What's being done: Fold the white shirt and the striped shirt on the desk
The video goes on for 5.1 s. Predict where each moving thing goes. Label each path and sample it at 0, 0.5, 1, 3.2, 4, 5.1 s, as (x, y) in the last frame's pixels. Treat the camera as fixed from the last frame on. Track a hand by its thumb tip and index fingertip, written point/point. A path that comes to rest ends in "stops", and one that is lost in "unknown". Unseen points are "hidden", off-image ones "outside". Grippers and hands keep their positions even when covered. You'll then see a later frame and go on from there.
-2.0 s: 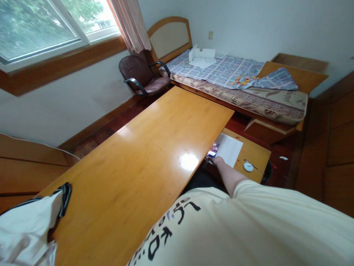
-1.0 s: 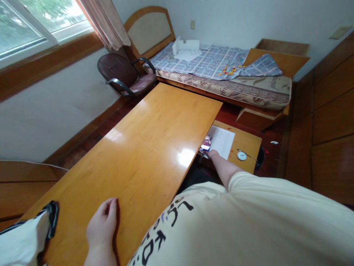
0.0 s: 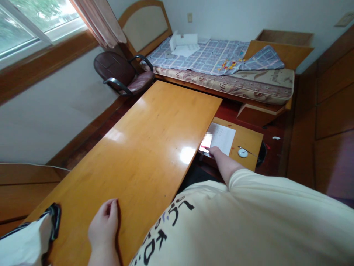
left hand: (116, 201)/(116, 202) (116, 201)/(116, 202) (116, 201)/(116, 202) (114, 202)/(117, 203) (115, 205)/(121, 202) (116, 204)/(105, 198)

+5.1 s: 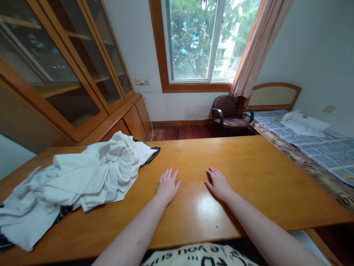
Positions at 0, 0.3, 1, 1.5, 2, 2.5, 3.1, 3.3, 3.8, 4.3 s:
left hand: (179, 182)/(176, 171) (175, 167)/(170, 158) (180, 168)/(170, 156) (181, 168)/(169, 157) unknown
right hand: (206, 182)/(208, 172) (202, 165)/(205, 155) (194, 166)/(203, 153) (193, 166)/(202, 155) (194, 166)/(201, 155) (194, 166)/(201, 155) (198, 163)/(200, 157) (202, 161)/(201, 161) stops

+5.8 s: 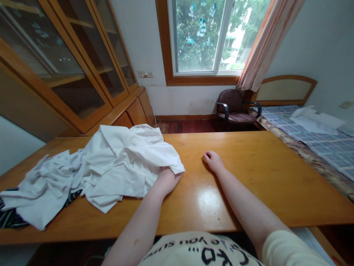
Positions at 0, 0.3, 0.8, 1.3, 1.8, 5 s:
white shirt: (148, 157) (148, 156) (148, 156) (163, 158) (179, 163) (201, 174)
second white garment: (105, 168) (105, 169) (105, 169) (113, 173) (116, 168) (101, 167)
left hand: (180, 175)/(180, 168) (147, 160)/(145, 147) (146, 163)/(138, 155) (158, 159)/(156, 156) (186, 169)/(185, 162) (139, 162)/(129, 152)
right hand: (204, 154)/(204, 158) (204, 154)/(204, 158) (204, 154)/(205, 158) (204, 154)/(204, 158) (204, 160)/(203, 153) (220, 148)/(217, 151)

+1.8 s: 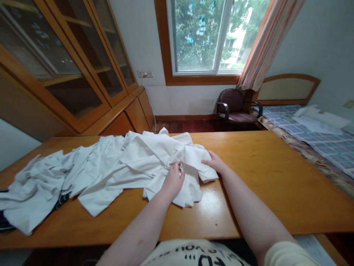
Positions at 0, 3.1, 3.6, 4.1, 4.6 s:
white shirt: (176, 164) (199, 175) (197, 175) (197, 175) (194, 173)
second white garment: (105, 170) (92, 168) (76, 170) stops
left hand: (183, 170)/(181, 163) (134, 163)/(124, 152) (121, 159)/(112, 153) (176, 165)/(176, 156) (186, 166)/(186, 168)
right hand: (201, 161)/(201, 153) (219, 148)/(216, 151) (218, 149)/(219, 152) (216, 150)/(214, 151) (217, 148)/(208, 150)

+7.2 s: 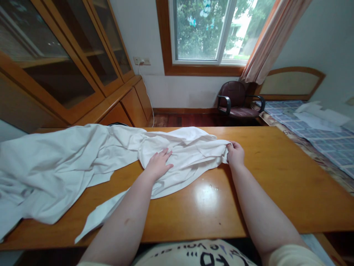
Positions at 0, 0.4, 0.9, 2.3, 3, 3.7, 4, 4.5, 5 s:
white shirt: (183, 157) (183, 157) (177, 151) (177, 149) (180, 146) (180, 142) (180, 143) stops
left hand: (172, 164)/(172, 152) (174, 163)/(174, 153) (177, 162)/(181, 162) (172, 160)/(176, 158) (170, 160)/(173, 161) (175, 156)/(178, 157) (173, 153)/(176, 155) (171, 152)/(173, 155) (176, 158)/(175, 163)
right hand: (227, 143)/(226, 143) (228, 143)/(227, 144) (210, 152)/(211, 143) (198, 166)/(196, 164) (223, 151)/(223, 152) (224, 150)/(222, 150) (218, 150)/(216, 146) (220, 149)/(223, 148) (214, 149)/(214, 141)

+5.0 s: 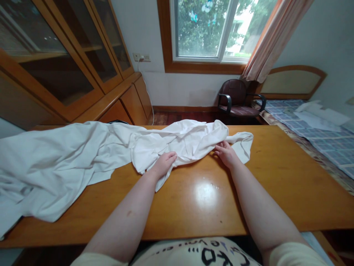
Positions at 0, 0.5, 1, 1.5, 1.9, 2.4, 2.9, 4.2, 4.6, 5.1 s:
white shirt: (184, 143) (186, 144) (189, 148) (190, 149) (189, 154) (191, 159) (191, 163) (193, 164) (198, 160) (195, 152)
left hand: (176, 157)/(176, 162) (175, 156)/(176, 161) (183, 166)/(182, 154) (184, 167)/(186, 152) (178, 167)/(178, 171) (181, 181)/(183, 183) (177, 158)/(179, 154) (174, 156)/(175, 152) (182, 163)/(181, 153) (181, 151)/(178, 141)
right hand: (215, 147)/(215, 140) (236, 138)/(223, 134) (208, 172)/(205, 166) (217, 159)/(212, 168) (224, 143)/(221, 139) (203, 161)/(204, 145) (204, 161)/(207, 144) (212, 147)/(220, 139) (218, 138)/(224, 131) (214, 141)/(218, 140)

